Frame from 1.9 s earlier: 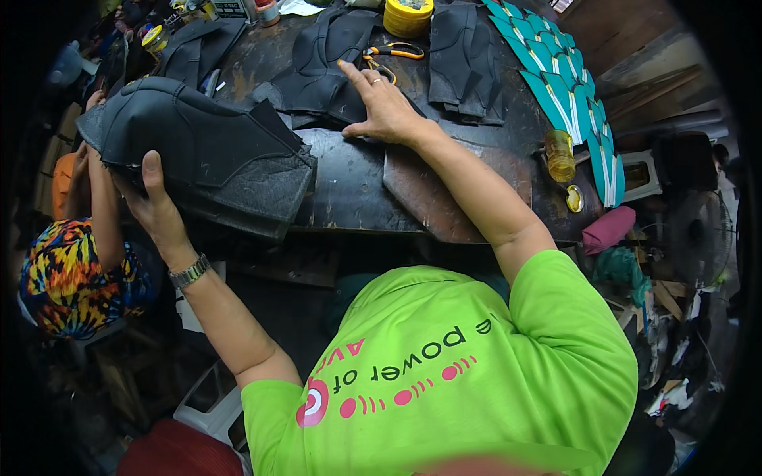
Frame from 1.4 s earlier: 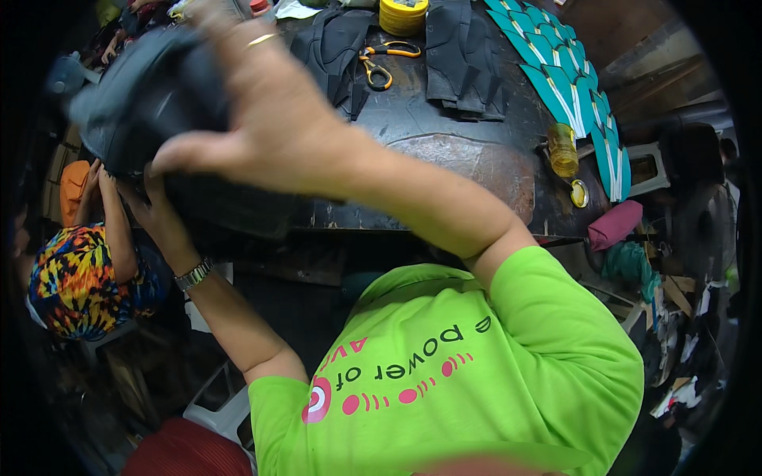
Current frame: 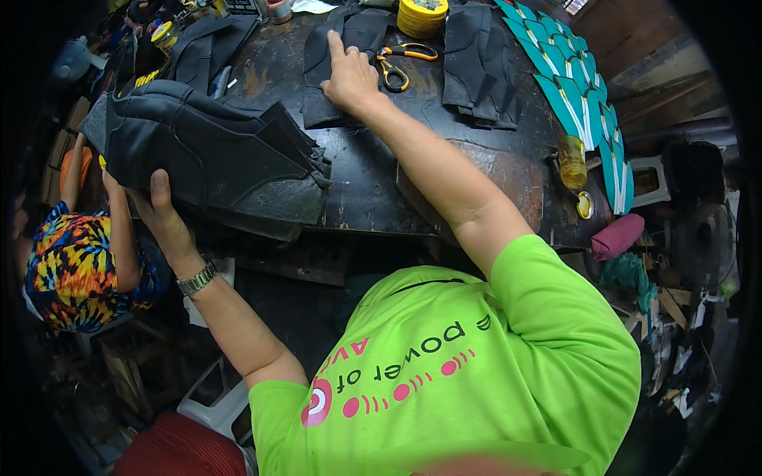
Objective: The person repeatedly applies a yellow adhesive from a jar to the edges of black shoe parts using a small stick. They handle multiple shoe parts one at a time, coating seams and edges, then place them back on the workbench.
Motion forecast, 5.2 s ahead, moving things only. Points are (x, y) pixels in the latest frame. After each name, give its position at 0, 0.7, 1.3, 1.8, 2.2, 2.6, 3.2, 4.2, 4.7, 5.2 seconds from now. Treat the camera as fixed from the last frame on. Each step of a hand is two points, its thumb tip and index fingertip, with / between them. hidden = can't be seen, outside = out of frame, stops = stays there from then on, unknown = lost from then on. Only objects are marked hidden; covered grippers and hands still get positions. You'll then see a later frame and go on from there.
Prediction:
stack of black shoe uppers: (208, 157) (205, 183) (203, 178) (212, 157) (210, 153) (209, 148) (212, 166) (208, 182) (213, 141) (213, 141)
black shoe upper: (327, 65) (184, 153) (181, 132) (194, 138) (192, 134) (190, 131) hidden hidden hidden hidden
black shoe upper: hidden (343, 59) (343, 59) (343, 59) (336, 55) (340, 53) (184, 55) (155, 106) (187, 125) (189, 126)
black shoe upper: hidden hidden hidden hidden hidden hidden hidden (338, 51) (338, 49) (450, 23)
left hand: (156, 169)/(135, 149) (153, 187)/(140, 170) (163, 181)/(137, 155) (164, 179)/(140, 154) (167, 174)/(141, 150) (165, 171)/(140, 149) (165, 170)/(137, 156) (168, 177)/(139, 158) (175, 170)/(140, 150) (171, 172)/(136, 150)
right hand: (326, 81)/(334, 33) (230, 140)/(203, 56) (231, 154)/(189, 86) (342, 72)/(373, 30) (352, 60)/(384, 29) (360, 48)/(393, 25) unknown

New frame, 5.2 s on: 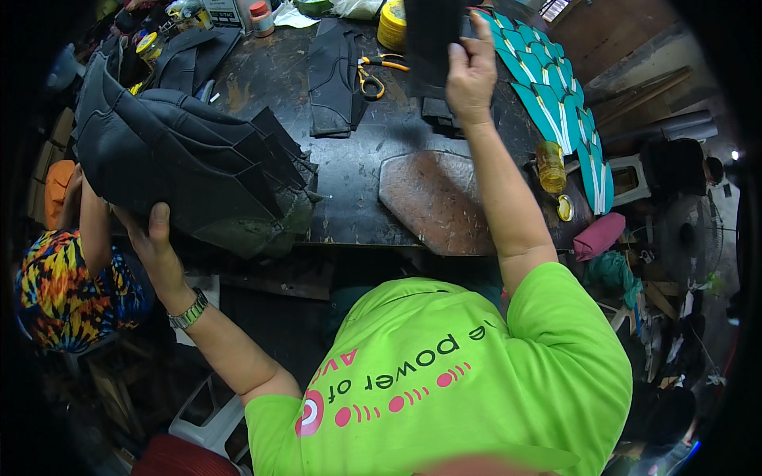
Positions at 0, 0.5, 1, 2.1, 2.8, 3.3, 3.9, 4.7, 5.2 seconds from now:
stack of black shoe uppers: (196, 167) (196, 169) (196, 165) (196, 167) (195, 161) (206, 190) (197, 190) (206, 164) (200, 170)
black shoe upper: (433, 42) (466, 69) (466, 69) hidden hidden hidden hidden hidden hidden
black shoe upper: (333, 71) (333, 71) (325, 66) (448, 58) stops
black shoe upper: hidden hidden (325, 117) (325, 117) (339, 67) (194, 153) (205, 178) (225, 146) (241, 154)
left hand: (156, 200)/(120, 175) (153, 200)/(120, 176) (154, 199)/(122, 174) (157, 201)/(120, 177) (162, 192)/(125, 170) (166, 186)/(128, 166) (154, 226)/(124, 221) (164, 218)/(172, 199) (182, 199)/(166, 186)
right hand: (451, 47)/(473, 15) (415, 61)/(442, 17) (325, 82)/(323, 41) (307, 83)/(338, 31) (335, 72)/(362, 27) (191, 84)/(196, 17) (174, 158)/(200, 34) (200, 129)/(211, 55) (231, 114)/(238, 41)

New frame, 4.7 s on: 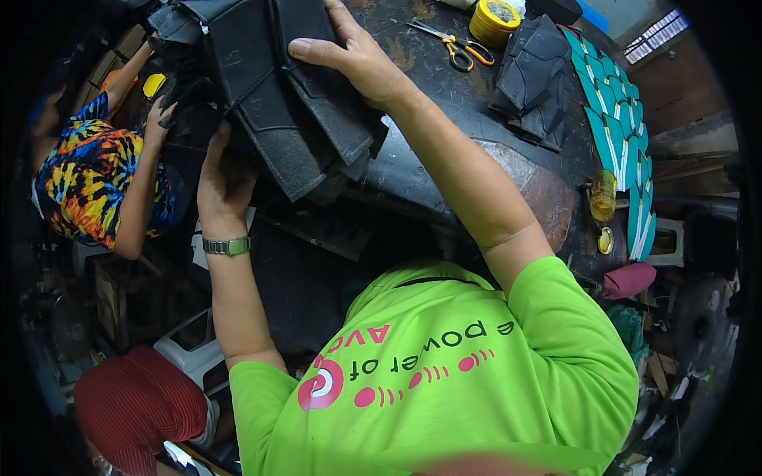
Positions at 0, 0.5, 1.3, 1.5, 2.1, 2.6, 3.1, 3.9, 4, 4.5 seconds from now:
stack of black shoe uppers: (280, 89) (272, 92) (339, 54) (350, 56) (340, 61) (361, 28) (426, 16) (387, 24) (379, 22) (432, 31)
black shoe upper: (304, 77) (318, 87) hidden hidden hidden hidden hidden hidden hidden hidden
left hand: (220, 130)/(233, 115) (246, 114)/(231, 102) (333, 80)/(246, 66) (352, 82)/(262, 57) (344, 92)/(275, 72) (324, 46)/(297, 17) (430, 24)/(393, 3) (395, 39)/(414, 33) (416, 49)/(402, 38) (240, 216)/(228, 208)
right hand: (289, 49)/outside (323, 46)/outside (425, 26)/(397, 9) (439, 24)/(404, 23) (433, 30)/(388, 28) outside outside (379, 41)/outside (386, 41)/outside (385, 41)/outside

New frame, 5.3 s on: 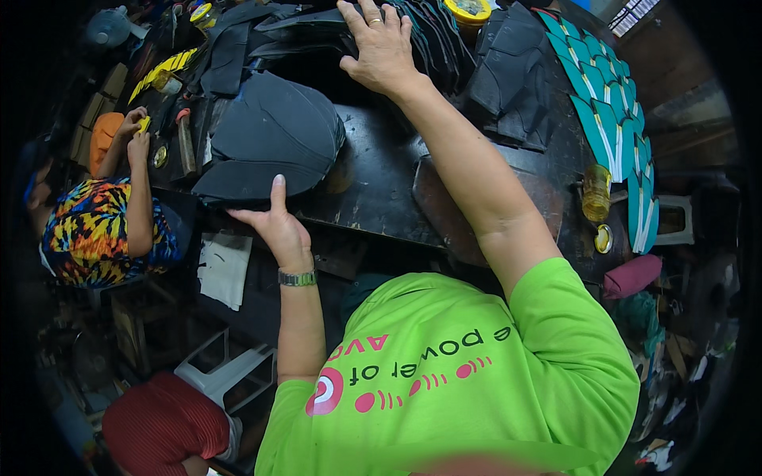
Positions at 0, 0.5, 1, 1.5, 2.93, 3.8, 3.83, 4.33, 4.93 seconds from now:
black shoe upper: (500, 59) (500, 59) (500, 59) (500, 59) (500, 59) (500, 59) (500, 59) (504, 51) (526, 71)
stack of flat black shoe panels: (272, 140) (288, 104) (289, 111) stops
left hand: (280, 177)/(230, 188) (306, 133)/(269, 135) (288, 169)/(244, 169) (309, 160)/(299, 148) (341, 164)/(340, 156) (463, 132)/(469, 120) (482, 122)/(484, 101) (490, 85)/(475, 40) (511, 95)/(501, 78)
right hand: (346, 57)/outside (329, 63)/(330, 4) (488, 194)/(513, 153) (490, 209)/(501, 178) (495, 209)/(506, 180) (493, 212)/(505, 180) (493, 212)/(505, 180) (491, 212)/(502, 181) (539, 227)/(545, 206)

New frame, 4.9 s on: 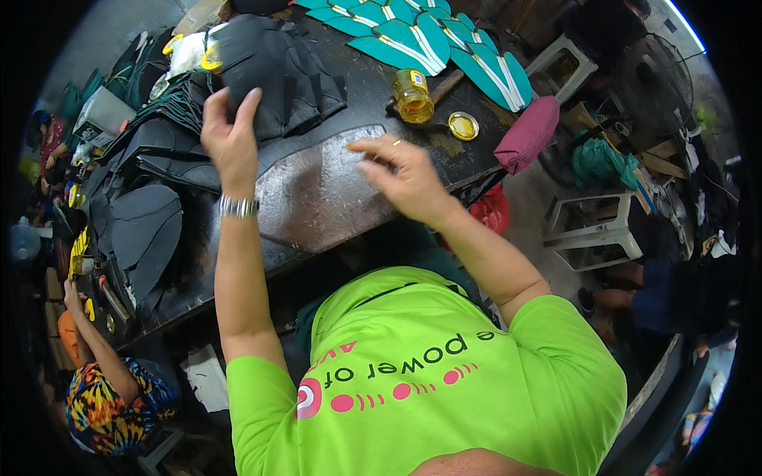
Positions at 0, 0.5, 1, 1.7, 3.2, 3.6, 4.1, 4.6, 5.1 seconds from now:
black shoe upper: (252, 71) (262, 213) (269, 203) (268, 213) (270, 214) (272, 213) (281, 216) (319, 216) (333, 215)
left hand: (257, 98)/(245, 93) (324, 224)/(310, 189) (328, 207)/(325, 180) (317, 219)/(326, 204) (318, 218)/(324, 203) (319, 218)/(329, 205) (321, 213)/(321, 191) (321, 242)/(303, 205) (320, 213)/(308, 199)
right hand: (363, 171)/(354, 151) (421, 140)/(422, 112) (422, 145)/(418, 131) (363, 193)/(332, 184) (365, 185)/(331, 178) (385, 203)/(354, 201) (378, 220)/(391, 135) (364, 198)/(373, 112) (422, 141)/(421, 118)

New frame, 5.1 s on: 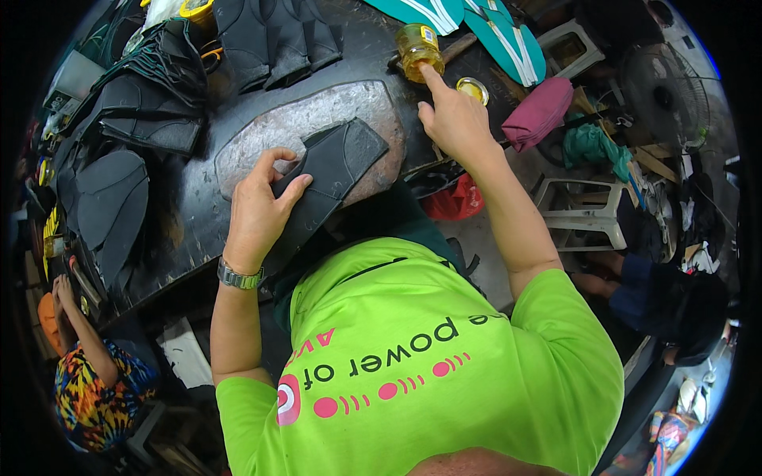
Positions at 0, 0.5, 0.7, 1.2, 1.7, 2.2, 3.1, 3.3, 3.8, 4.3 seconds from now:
black shoe upper: (319, 181) (319, 181) (318, 184) (319, 183) (318, 180) (314, 180) (193, 149) (207, 145) (226, 151) (229, 144)
left hand: (304, 178)/(291, 162) (309, 179)/(295, 161) (310, 179)/(296, 163) (310, 178)/(296, 163) (306, 175)/(292, 160) (305, 175)/(292, 159) (162, 140)/(172, 115) (119, 163)/(128, 136) (266, 167)/(255, 156) (274, 172)/(264, 163)
right hand: (425, 104)/(426, 79) (415, 127)/(411, 121) (379, 148)/(352, 132) (377, 141)/(348, 126) (374, 140)/(345, 128) (374, 160)/(345, 158) (354, 194)/(370, 99) (322, 187)/(330, 88) (419, 103)/(417, 74) (425, 103)/(423, 95)

